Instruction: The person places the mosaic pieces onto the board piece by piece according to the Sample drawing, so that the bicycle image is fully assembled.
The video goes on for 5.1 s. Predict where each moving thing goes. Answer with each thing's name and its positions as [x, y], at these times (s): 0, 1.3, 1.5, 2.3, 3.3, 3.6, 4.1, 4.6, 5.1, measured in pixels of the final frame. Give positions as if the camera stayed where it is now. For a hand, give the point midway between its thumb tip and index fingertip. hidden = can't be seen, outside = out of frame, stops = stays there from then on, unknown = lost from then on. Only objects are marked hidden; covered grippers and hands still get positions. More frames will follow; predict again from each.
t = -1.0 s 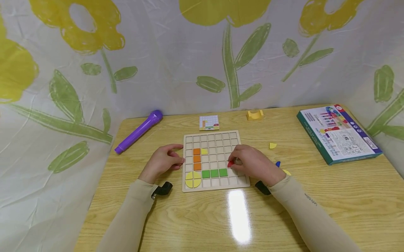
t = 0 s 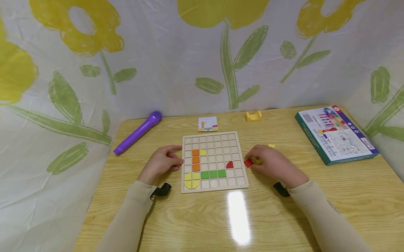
red square mosaic piece: [248, 163] [243, 162] [239, 163] stops
right hand: [243, 163] [236, 162] [233, 163] [231, 163] [255, 154] [267, 154] [257, 151] [250, 152] [252, 151]

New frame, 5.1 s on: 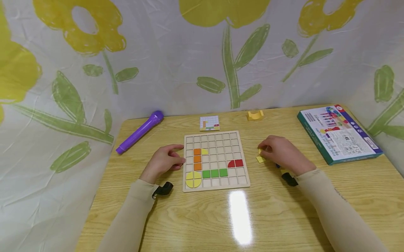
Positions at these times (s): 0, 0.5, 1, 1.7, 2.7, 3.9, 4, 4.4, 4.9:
yellow quarter-circle mosaic piece: [259, 151] [261, 151] [261, 151] [241, 169] stops
right hand: [253, 150] [254, 151] [255, 151] [235, 169] [234, 170] [247, 159] [254, 156] [271, 159] [276, 170]

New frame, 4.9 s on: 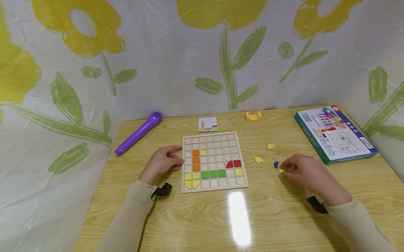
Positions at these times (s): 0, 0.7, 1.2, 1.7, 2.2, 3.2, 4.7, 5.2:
yellow quarter-circle mosaic piece: [282, 171] [282, 171] [264, 166] [231, 172] stops
right hand: [274, 170] [276, 173] [259, 166] [227, 171] [226, 172] [226, 172] [261, 151] [264, 146]

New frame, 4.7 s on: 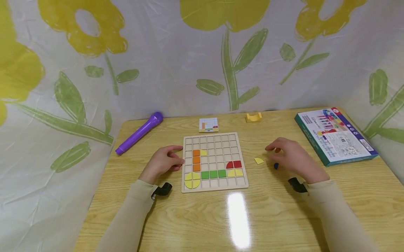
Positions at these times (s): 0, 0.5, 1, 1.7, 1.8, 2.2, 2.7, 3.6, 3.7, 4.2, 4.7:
yellow quarter-circle mosaic piece: hidden [270, 147] [270, 147] [252, 164] [248, 168] [241, 179] stops
right hand: [261, 152] [264, 147] [262, 148] [246, 165] [242, 169] [235, 180] [234, 181] [232, 182] [232, 182] [233, 179] [254, 159]

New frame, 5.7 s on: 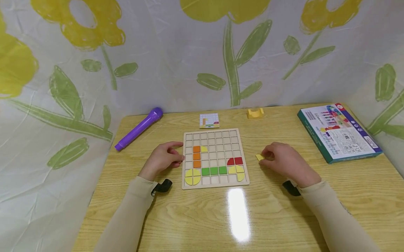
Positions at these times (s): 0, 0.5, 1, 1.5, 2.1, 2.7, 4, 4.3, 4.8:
yellow quarter-circle mosaic piece: [260, 157] [259, 156] [253, 151] [251, 154] [234, 176] stops
right hand: [255, 159] [257, 161] [247, 155] [246, 156] [232, 177] [231, 178] [243, 169] [266, 165] [270, 164]

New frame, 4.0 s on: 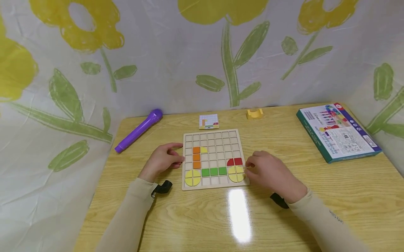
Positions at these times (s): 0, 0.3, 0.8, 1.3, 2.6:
small blue semicircle mosaic piece: hidden hidden [276, 161] [270, 161] [215, 178]
right hand: [243, 169] [266, 166] [270, 164] [264, 162] [212, 178]

